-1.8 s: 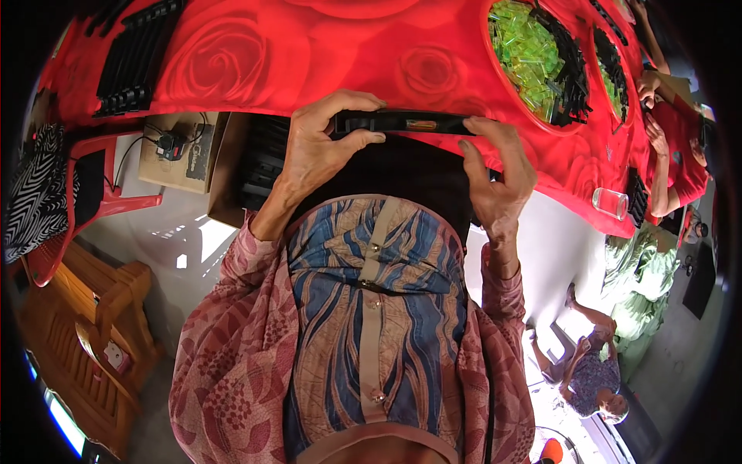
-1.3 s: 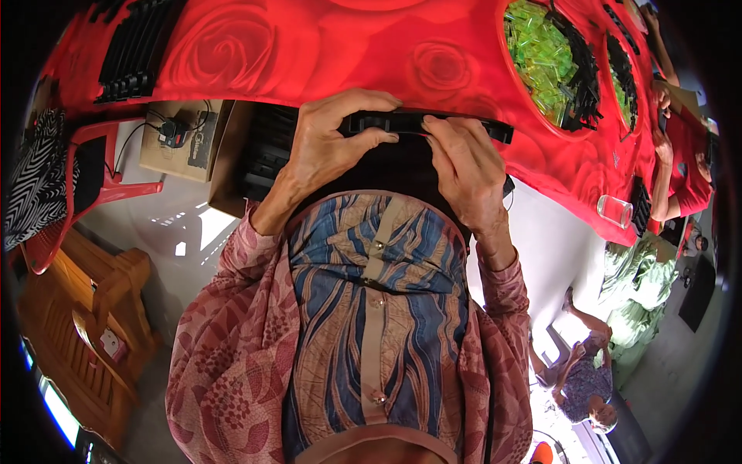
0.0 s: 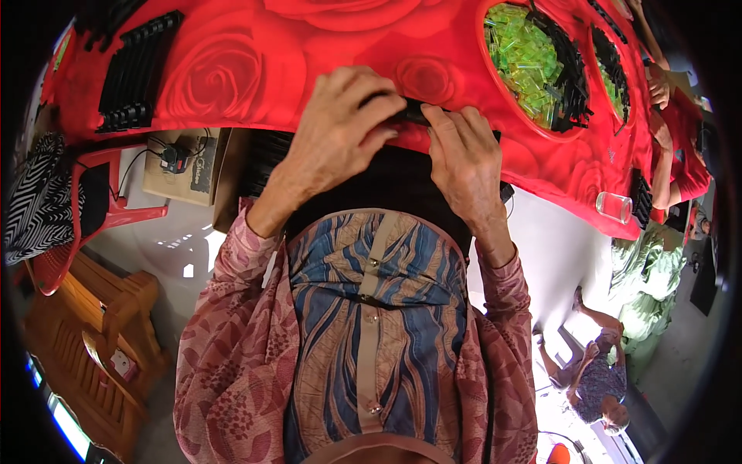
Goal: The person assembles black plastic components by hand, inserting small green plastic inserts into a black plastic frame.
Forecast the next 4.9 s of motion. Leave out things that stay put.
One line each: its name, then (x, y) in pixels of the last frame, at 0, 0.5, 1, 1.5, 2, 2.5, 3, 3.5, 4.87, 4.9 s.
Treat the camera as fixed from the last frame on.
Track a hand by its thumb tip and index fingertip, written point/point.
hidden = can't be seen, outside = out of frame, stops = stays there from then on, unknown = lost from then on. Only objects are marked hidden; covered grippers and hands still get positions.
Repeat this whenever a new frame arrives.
long black plastic frame: (417, 113) (416, 114) (417, 114) (418, 117) (418, 124) (415, 118) (389, 146) (395, 154) (379, 121) (378, 122)
left hand: (385, 129)/(398, 103) (397, 126)/(407, 114) (398, 124)/(408, 111) (398, 123)/(413, 109) (384, 131)/(402, 97) (379, 157)/(373, 135) (391, 165)/(391, 120) (399, 171)/(404, 131) (381, 138)/(375, 108) (381, 138)/(375, 107)
right hand: (436, 131)/(430, 106) (429, 141)/(425, 109) (429, 141)/(428, 112) (437, 135)/(430, 106) (451, 152)/(467, 118) (447, 152)/(466, 128) (430, 170)/(450, 133) (404, 190)/(412, 152) (542, 87)/(554, 90) (542, 86)/(553, 91)

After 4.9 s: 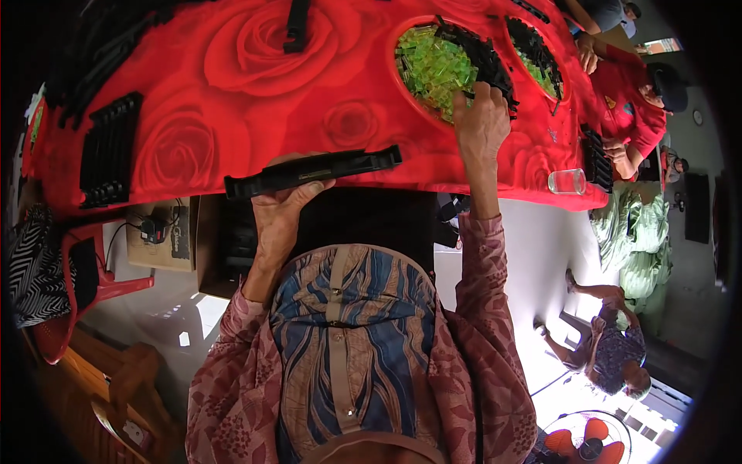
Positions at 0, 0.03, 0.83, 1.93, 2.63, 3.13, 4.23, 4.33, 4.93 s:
long black plastic frame: (315, 169) (315, 170) (315, 171) (335, 181) (343, 179) stops
small black plastic strip: hidden hidden hidden (456, 99) (451, 106) (419, 138) (341, 187) stops
left hand: (320, 183)/(310, 158) (320, 183)/(310, 158) (323, 180)/(318, 156) (338, 204)/(329, 161) (321, 193)/(330, 182) (316, 194)/(337, 184) (322, 192)/(341, 188) (323, 193)/(341, 187) (334, 195)/(344, 189)
right hand: (463, 96)/(475, 95) (463, 95)/(475, 95) (475, 103)/(471, 94) (472, 100)/(469, 97) (459, 106)/(461, 100) (434, 134)/(433, 128) (354, 178)/(355, 177) stops

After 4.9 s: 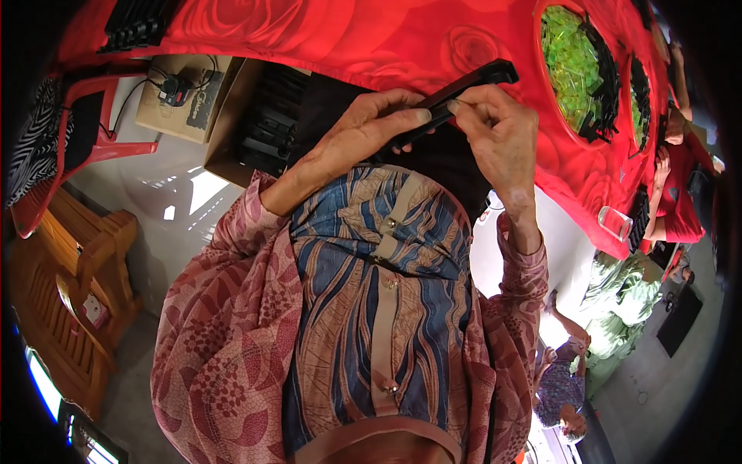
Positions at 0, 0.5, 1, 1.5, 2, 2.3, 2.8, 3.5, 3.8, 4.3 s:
long black plastic frame: (436, 108) (434, 104) (433, 104) (433, 103) (438, 105) (449, 123) (448, 131) (452, 128) (449, 128) (446, 128)
small black plastic strip: (437, 111) (435, 110) (433, 110) (434, 109) (437, 107) (443, 124) (441, 132) hidden hidden hidden
left hand: (428, 115)/(433, 114) (414, 121)/(416, 108) (416, 113)/(413, 106) (420, 115)/(418, 106) (421, 113)/(417, 107) (429, 130)/(422, 129) (433, 136)/(427, 133) (439, 131)/(431, 138) (437, 130)/(422, 144) (436, 133)/(420, 148)
right hand: (458, 105)/(459, 106) (454, 107)/(458, 107) (455, 106)/(459, 110) (454, 107)/(457, 107) (509, 101)/(541, 87) (544, 85)/(509, 66) (534, 71)/(514, 81) (517, 71)/(506, 76) (506, 68)/(490, 84) (490, 68)/(483, 85)

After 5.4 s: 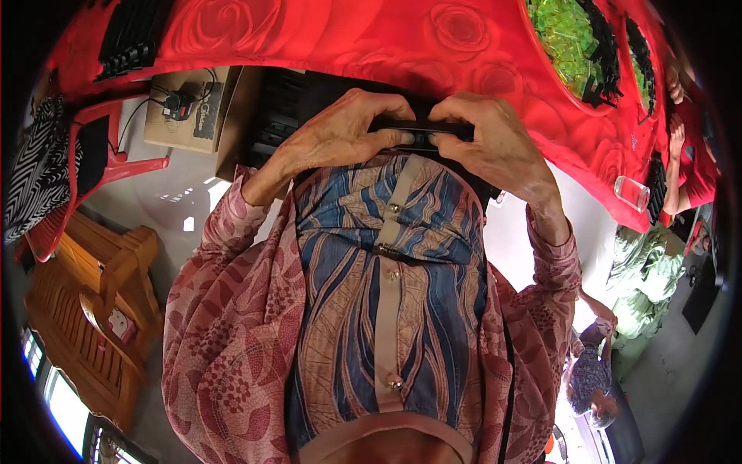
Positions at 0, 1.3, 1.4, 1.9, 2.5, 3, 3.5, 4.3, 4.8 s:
long black plastic frame: (420, 135) (434, 102) (440, 89) (437, 77) (428, 89) (406, 118) (412, 135) (407, 131) (416, 138)
left hand: (406, 139)/(408, 129) (349, 62)/(353, 16) (355, 58)/(346, 10) (396, 66)/outside (405, 99)/(393, 21) (405, 144)/(382, 77) (411, 161)/(411, 106) (413, 161)/(420, 107) (400, 150)/(387, 115)
right hand: (447, 137)/(442, 118) (473, 127)/(472, 106) (480, 119)/(480, 99) (475, 111)/(478, 82) (444, 109)/(465, 95) (414, 128)/(415, 109) (426, 147)/(413, 129) (419, 147)/(406, 135) (438, 146)/(430, 128)

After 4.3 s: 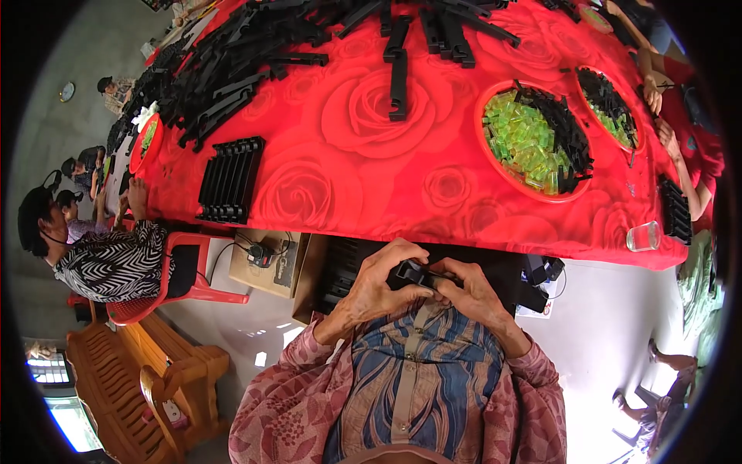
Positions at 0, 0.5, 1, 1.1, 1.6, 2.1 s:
long black plastic frame: (424, 276) (430, 279) (398, 238) (400, 242) (398, 247) (390, 250)
left hand: (429, 296)/(425, 258) (420, 290)/(405, 268) (385, 241)/(398, 206) (380, 231)/(401, 206) (381, 240)/(398, 218) (384, 266)/(390, 236)
right hand: (437, 285)/(429, 279) (450, 282)/(442, 270) (425, 254)/(429, 229) (431, 256)/(434, 235) (410, 268)/(384, 227) (397, 270)/(370, 245)

